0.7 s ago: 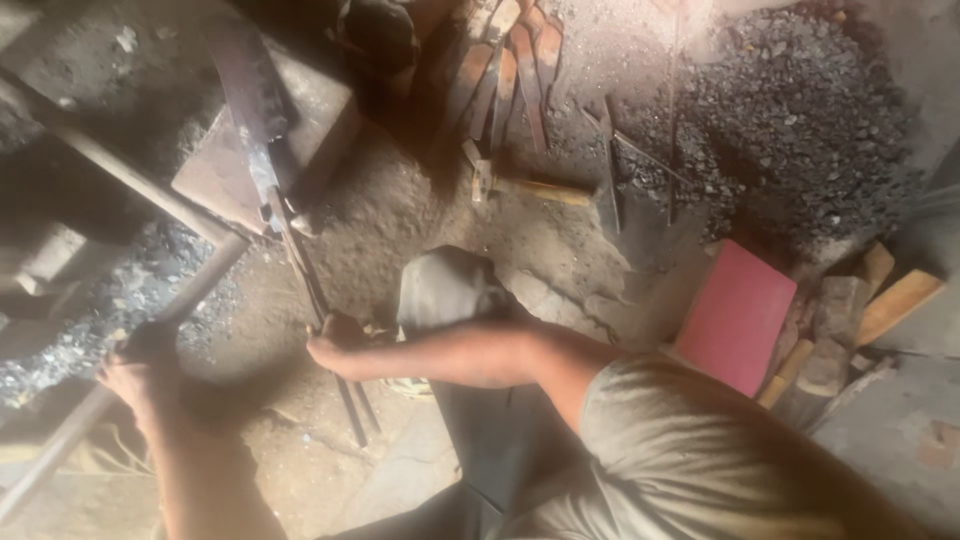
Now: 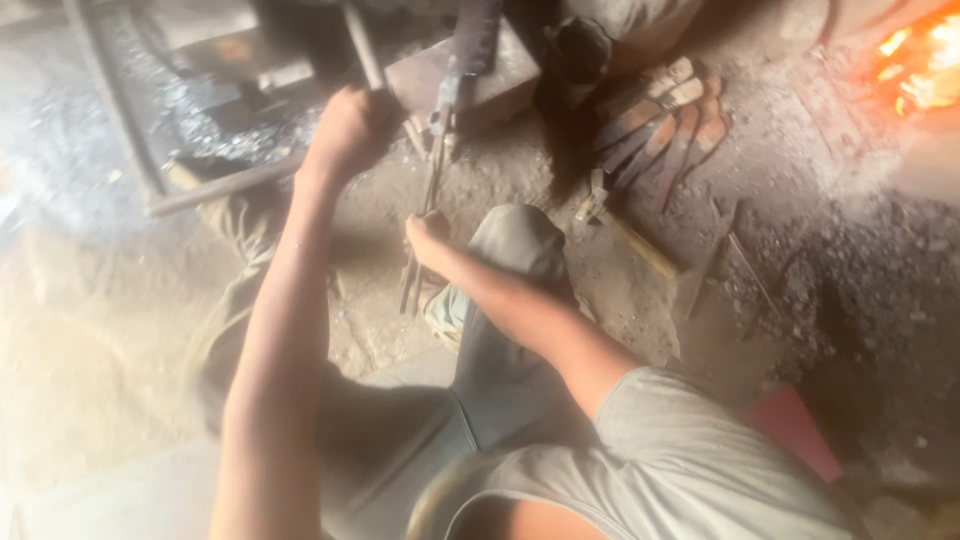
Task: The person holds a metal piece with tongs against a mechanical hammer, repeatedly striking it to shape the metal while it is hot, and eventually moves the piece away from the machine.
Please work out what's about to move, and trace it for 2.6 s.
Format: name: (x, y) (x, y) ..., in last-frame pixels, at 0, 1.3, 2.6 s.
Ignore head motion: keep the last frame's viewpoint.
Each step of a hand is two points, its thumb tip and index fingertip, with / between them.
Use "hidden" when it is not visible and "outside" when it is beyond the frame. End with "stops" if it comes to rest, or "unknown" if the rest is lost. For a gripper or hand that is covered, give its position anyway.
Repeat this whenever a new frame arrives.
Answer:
long metal tongs: (430, 192) (455, 203) (422, 184)
dark flat metal blade: (474, 37) (458, 81) (468, 27)
left hand: (393, 112)/(391, 125) (446, 259)/(465, 277) (414, 262)/(423, 276)
right hand: (412, 213)/(409, 228) (452, 201)/(448, 203) (591, 340)/(590, 327)

